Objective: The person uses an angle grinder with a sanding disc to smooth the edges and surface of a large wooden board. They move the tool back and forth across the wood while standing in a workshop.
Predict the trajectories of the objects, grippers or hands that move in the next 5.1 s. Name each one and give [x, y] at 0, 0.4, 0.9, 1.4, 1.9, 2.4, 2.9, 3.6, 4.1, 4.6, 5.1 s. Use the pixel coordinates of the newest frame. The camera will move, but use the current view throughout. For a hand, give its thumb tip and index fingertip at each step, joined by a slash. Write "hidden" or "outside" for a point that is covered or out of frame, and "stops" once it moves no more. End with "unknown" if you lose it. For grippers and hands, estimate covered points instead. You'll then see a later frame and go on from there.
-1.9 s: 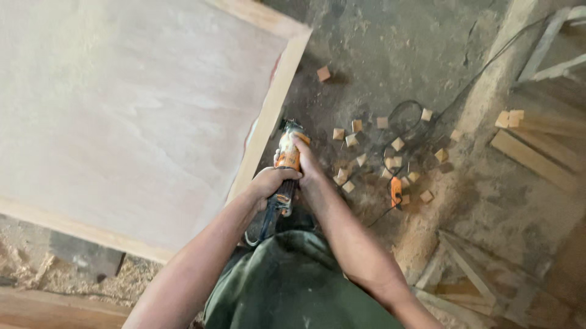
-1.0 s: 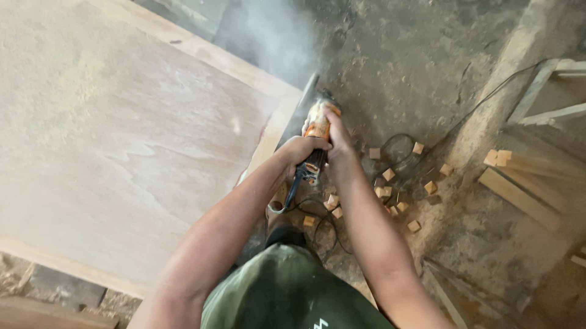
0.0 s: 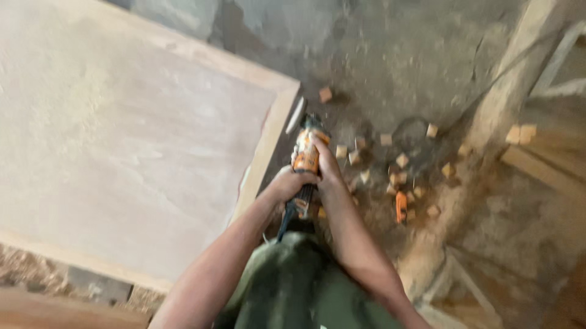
orange angle grinder: [307, 157] [294, 175] [310, 133] [302, 156] [311, 135] [305, 146] [314, 129] [309, 134] [309, 139] [310, 135] [297, 169]
left hand: [317, 177]/[317, 173] [302, 198]/[303, 199] [318, 153]/[317, 155] [310, 175]/[311, 173] [320, 153]/[320, 153] [316, 166]/[315, 165] [324, 143]/[325, 142] [317, 154]/[317, 152] [318, 156]/[318, 155] [320, 152]/[318, 152] [306, 185]/[306, 186]
right hand: [313, 134]/[300, 138] [302, 153]/[291, 156] [314, 111]/[303, 119] [303, 137]/[294, 142] [314, 115]/[303, 123] [309, 127]/[298, 134] [316, 108]/[307, 117] [312, 114]/[303, 121] [312, 117]/[302, 124] [311, 115]/[302, 122] [297, 147]/[291, 151]

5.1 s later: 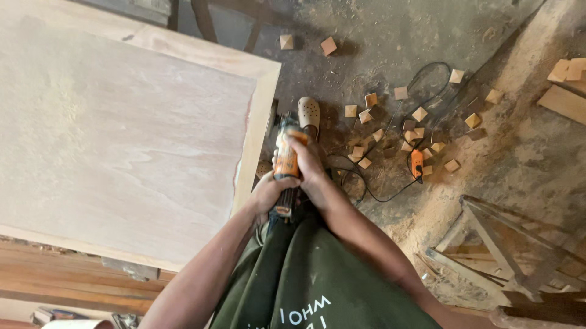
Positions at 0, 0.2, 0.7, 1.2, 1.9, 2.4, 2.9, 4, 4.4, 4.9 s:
orange angle grinder: [287, 161] [293, 138] [295, 128] [274, 204] [251, 285] [274, 295] [276, 293] [280, 266] [301, 197] [335, 92]
left hand: [297, 181]/[298, 179] [301, 160]/[302, 159] [304, 148]/[307, 151] [281, 227]/[284, 226] [257, 306]/[259, 303] [279, 323]/[272, 302] [296, 317]/[287, 289] [313, 261]/[303, 252] [330, 213]/[318, 199] [356, 132]/[337, 117]
right hand: [286, 137]/[282, 138] [294, 114]/[286, 122] [297, 101]/[291, 108] [275, 180]/[270, 183] [253, 263]/[247, 266] [269, 285]/[270, 278] [268, 298]/[261, 291] [272, 291]/[267, 281] [293, 210]/[290, 202] [330, 84]/[326, 85]

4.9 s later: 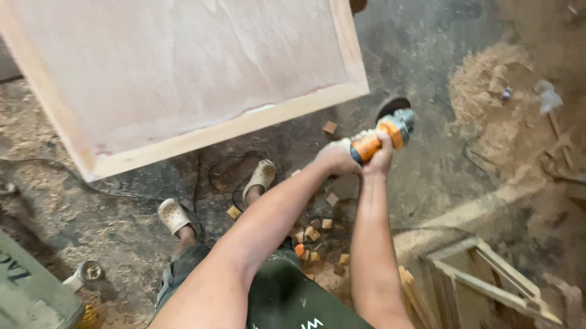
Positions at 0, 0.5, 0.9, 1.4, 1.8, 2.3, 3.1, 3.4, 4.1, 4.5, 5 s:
orange angle grinder: [374, 143] [227, 203] [66, 222] [29, 207] [17, 146] outside outside outside outside [4, 158] outside
left hand: [361, 177]/[352, 157] [225, 244]/[223, 217] [64, 265]/[77, 236] [2, 246]/[31, 220] outside/[2, 165] outside outside outside outside outside outside
right hand: [377, 135]/[371, 134] [222, 198]/[220, 191] [50, 215]/[58, 206] [18, 194]/[30, 188] outside/[11, 134] outside/[3, 112] outside outside outside/[11, 127] [8, 140]/[24, 142] outside

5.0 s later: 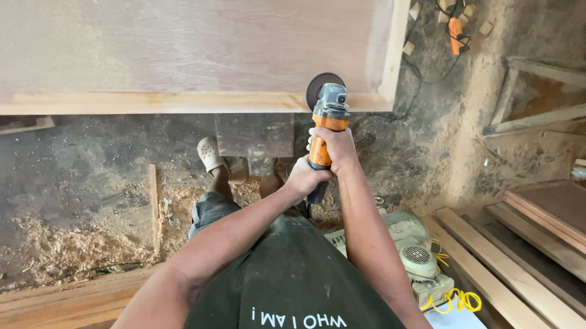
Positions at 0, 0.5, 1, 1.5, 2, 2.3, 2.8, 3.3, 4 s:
orange angle grinder: [324, 140] [266, 136] [200, 137] [241, 148] [315, 149] [352, 150] [381, 149] [342, 141] [231, 146]
left hand: [333, 175]/[329, 166] [280, 176]/[278, 164] [222, 177]/[223, 164] [265, 187]/[266, 179] [329, 185]/[330, 178] [360, 186]/[359, 181] [382, 183]/[379, 177] [347, 177]/[343, 168] [243, 187]/[244, 175]
right hand: [313, 131]/[314, 124] [248, 129]/[253, 124] [175, 135]/[181, 127] [224, 149]/[228, 146] [302, 145]/[305, 142] [338, 145]/[340, 143] [373, 141]/[372, 133] [331, 134]/[331, 127] [212, 139]/[219, 134]

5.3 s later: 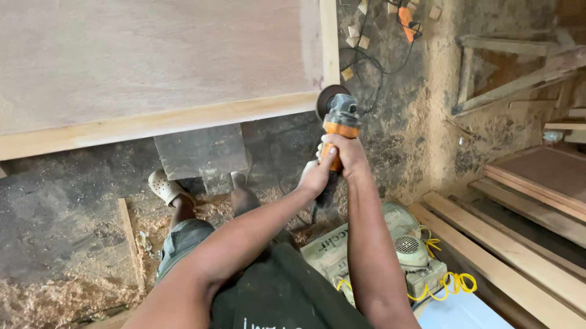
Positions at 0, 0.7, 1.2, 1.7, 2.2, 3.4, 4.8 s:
orange angle grinder: [337, 143] [340, 136] [303, 141] [335, 131] [287, 136] [278, 154] [259, 138]
left hand: [332, 151]/[332, 169] [338, 143]/[339, 163] [297, 149]/[313, 164] [331, 140]/[339, 158] [286, 145]/[300, 159] [275, 165]/[295, 171] [257, 147]/[275, 163]
right hand: [323, 138]/[324, 134] [328, 129]/[326, 126] [287, 138]/[288, 134] [320, 129]/[319, 125] [268, 134]/[271, 130] [260, 157]/[262, 150] [238, 136]/[242, 131]

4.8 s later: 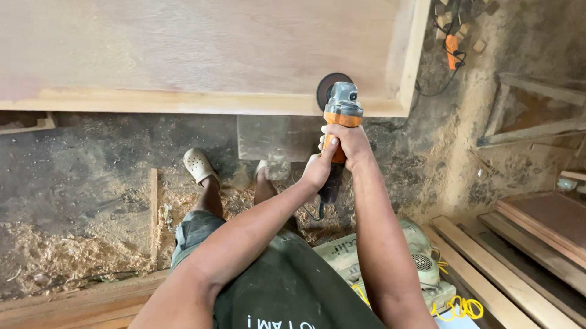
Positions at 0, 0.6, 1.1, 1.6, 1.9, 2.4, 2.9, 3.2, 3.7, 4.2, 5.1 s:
orange angle grinder: [338, 134] [266, 131] [208, 131] [194, 149] [270, 150] [347, 151] [317, 145] [376, 150] [319, 144] [380, 153] [319, 142]
left hand: [335, 142]/[340, 160] [262, 141]/[280, 159] [205, 141]/[233, 158] [193, 163]/[221, 160] [262, 163]/[273, 160] [339, 159]/[350, 178] [313, 154]/[332, 167] [368, 154]/[373, 174] [313, 157]/[330, 163] [373, 158]/[377, 181] [315, 149]/[317, 169]
right hand: [325, 129]/[327, 125] [243, 129]/[246, 124] [180, 130]/[186, 121] [171, 155]/[177, 152] [252, 152]/[253, 148] [334, 149]/[335, 144] [309, 145]/[309, 138] [365, 144]/[366, 139] [314, 147]/[315, 142] [370, 148]/[369, 143] [306, 134]/[308, 129]

